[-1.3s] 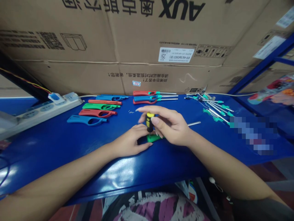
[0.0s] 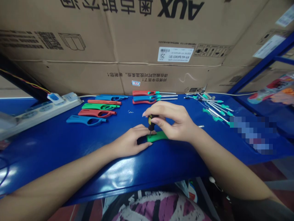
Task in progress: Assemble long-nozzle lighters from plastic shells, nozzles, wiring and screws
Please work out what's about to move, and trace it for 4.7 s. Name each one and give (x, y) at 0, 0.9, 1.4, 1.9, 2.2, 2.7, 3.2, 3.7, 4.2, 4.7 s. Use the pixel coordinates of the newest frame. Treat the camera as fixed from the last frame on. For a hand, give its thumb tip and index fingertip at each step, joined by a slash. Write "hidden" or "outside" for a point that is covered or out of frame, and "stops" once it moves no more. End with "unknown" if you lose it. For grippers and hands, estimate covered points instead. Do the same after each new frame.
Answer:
green long-nozzle lighter: (161, 136) (155, 138) (156, 135) (159, 127) (152, 99) (148, 88) (150, 91) (152, 100) (151, 98) (155, 107)
black and yellow screwdriver: (152, 123) (158, 124) (154, 115) (209, 88) (206, 89) (196, 96) (195, 97) (190, 99) (180, 104) (182, 102)
blue long-nozzle lighter: (150, 98) (150, 98) (150, 98) (150, 98) (150, 98) (150, 98) (150, 98) (156, 105) (154, 101) (157, 99)
left hand: (152, 144)/(158, 135) (153, 143)/(155, 138) (146, 142)/(148, 137) (141, 133)/(140, 132) (143, 103)/(144, 98) (143, 92)/(142, 86) (144, 92)/(142, 88) (149, 103)/(148, 98) (147, 99)/(144, 95) (146, 103)/(146, 100)
right hand: (153, 119)/(144, 119) (146, 130)/(146, 122) (148, 122)/(143, 113) (198, 85)/(200, 88) (198, 89)/(198, 90) (189, 94)/(188, 96) (188, 95)/(187, 97) (184, 100)/(183, 101) (179, 106)/(177, 104) (177, 104)/(179, 104)

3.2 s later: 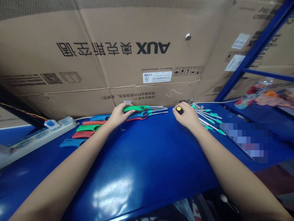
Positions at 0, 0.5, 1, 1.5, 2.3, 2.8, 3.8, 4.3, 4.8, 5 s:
green long-nozzle lighter: (141, 109) (143, 117) (142, 115) (145, 123) stops
black and yellow screwdriver: (180, 110) (176, 113) (170, 117) (172, 116) (171, 117) (171, 117) (171, 116) (179, 113) (181, 115) (182, 115)
blue long-nozzle lighter: (143, 114) (148, 121) (145, 117) (146, 116) (146, 116) (143, 116) stops
left hand: (135, 111)/(133, 107) (139, 120)/(139, 115) (137, 117)/(135, 113) (136, 121)/(137, 117) (137, 119)/(137, 114) (132, 117)/(131, 116) (138, 123)/(136, 122) (140, 123)/(136, 120) (134, 117)/(133, 112) (133, 117)/(132, 113)
right hand: (174, 109)/(174, 111) (172, 114)/(172, 115) (170, 119)/(168, 118) (168, 117)/(169, 117) (167, 118)/(166, 117) (166, 118)/(167, 118) (166, 116)/(168, 117) (179, 116)/(176, 114) (166, 119)/(163, 118) (165, 119)/(163, 118)

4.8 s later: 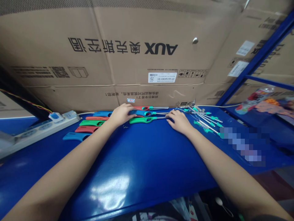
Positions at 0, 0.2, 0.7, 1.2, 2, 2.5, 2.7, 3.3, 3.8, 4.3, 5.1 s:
red lighter shell half: (96, 118) (96, 118) (96, 118) (104, 119) (140, 147) (139, 138) (142, 135) (144, 150) (142, 150) (139, 151) (134, 159)
red lighter shell half: (96, 119) (96, 119) (96, 119) (104, 120) (141, 151) (140, 142) (141, 141) (141, 137) (142, 139) (140, 139) (134, 136)
metal nozzle with wires and teal collar: hidden hidden hidden hidden hidden hidden hidden hidden (197, 113) (194, 102) (154, 133)
left hand: (137, 115)/(136, 111) (136, 115)/(135, 111) (135, 114)/(133, 110) (104, 120)/(104, 117) (139, 154)/(142, 151) (132, 147)/(135, 135) (132, 146)/(135, 134) (133, 149)/(139, 143) (129, 148)/(140, 144) (124, 148)/(136, 144) (137, 147)/(142, 135)
right hand: (168, 120)/(165, 118) (167, 119)/(165, 118) (165, 118)/(166, 119) (165, 118)/(161, 117) (147, 151)/(147, 151) (154, 136)/(153, 136) (157, 130)/(158, 133) (178, 113)/(174, 108) (194, 114)/(194, 113) (192, 103)/(191, 101) (154, 136)/(148, 132)

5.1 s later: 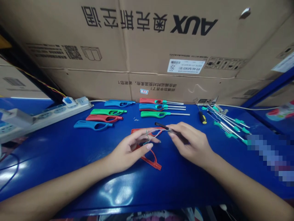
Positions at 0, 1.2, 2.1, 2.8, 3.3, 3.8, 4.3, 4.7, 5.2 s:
red lighter shell half: (148, 158) (148, 158) (148, 158) (148, 158) (148, 158) (148, 158) (148, 158) (146, 155) (147, 151)
metal nozzle with wires and teal collar: (174, 131) (162, 136) (157, 143) (156, 145) (155, 146) (156, 142) (164, 148) (165, 155) (165, 153)
left hand: (153, 145)/(158, 132) (145, 135)/(144, 143) (151, 147)/(152, 145) (152, 148)/(153, 148) (151, 150)/(152, 148) (150, 150)/(155, 136) (145, 142)/(149, 139) (140, 158)/(149, 149) (143, 155)/(147, 148)
right hand: (172, 135)/(166, 129) (165, 139)/(162, 135) (160, 147)/(155, 141) (162, 148)/(156, 144) (164, 147)/(152, 145) (165, 146)/(155, 144) (163, 151)/(159, 148) (165, 158)/(160, 158) (165, 155)/(160, 155)

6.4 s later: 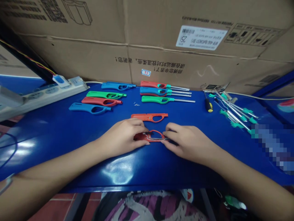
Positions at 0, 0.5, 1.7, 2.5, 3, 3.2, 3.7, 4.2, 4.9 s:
red lighter shell half: (149, 137) (150, 137) (150, 136) (152, 137) (150, 138) (149, 140) (150, 140) (149, 148) (152, 141)
left hand: (148, 142)/(150, 135) (150, 143)/(151, 135) (145, 141)/(147, 137) (146, 140)/(150, 135) (146, 142)/(149, 139) (145, 139)/(146, 141) (146, 139)/(145, 140) (151, 157)/(148, 144) (147, 147)/(150, 140)
right hand: (162, 142)/(164, 139) (163, 141)/(160, 137) (166, 138)/(166, 138) (166, 137)/(167, 137) (164, 137)/(166, 138) (164, 137)/(166, 138) (165, 137)/(166, 138) (164, 138)/(163, 138) (160, 140)/(156, 135)

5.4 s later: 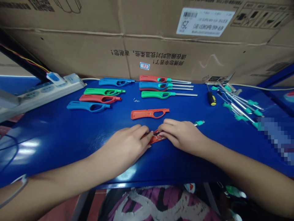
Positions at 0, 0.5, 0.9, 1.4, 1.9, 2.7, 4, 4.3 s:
red lighter shell half: (155, 138) (155, 136) (155, 135) (152, 132) (155, 132) (155, 130) (151, 128) (150, 128)
metal nozzle with wires and teal collar: (198, 124) (199, 125) (202, 125) (174, 133) (173, 131) (174, 130) (184, 128) (184, 128)
left hand: (149, 144)/(152, 136) (147, 143)/(153, 133) (149, 140)/(152, 135) (146, 138)/(150, 132) (144, 138)/(154, 136) (146, 136)/(155, 135) (143, 131)/(147, 129) (139, 130)/(146, 125)
right hand: (161, 133)/(159, 134) (163, 131)/(162, 134) (166, 131)/(161, 130) (170, 134)/(168, 134) (170, 131)/(166, 131) (171, 130)/(164, 130) (199, 96)/(194, 94) (229, 108)/(224, 103)

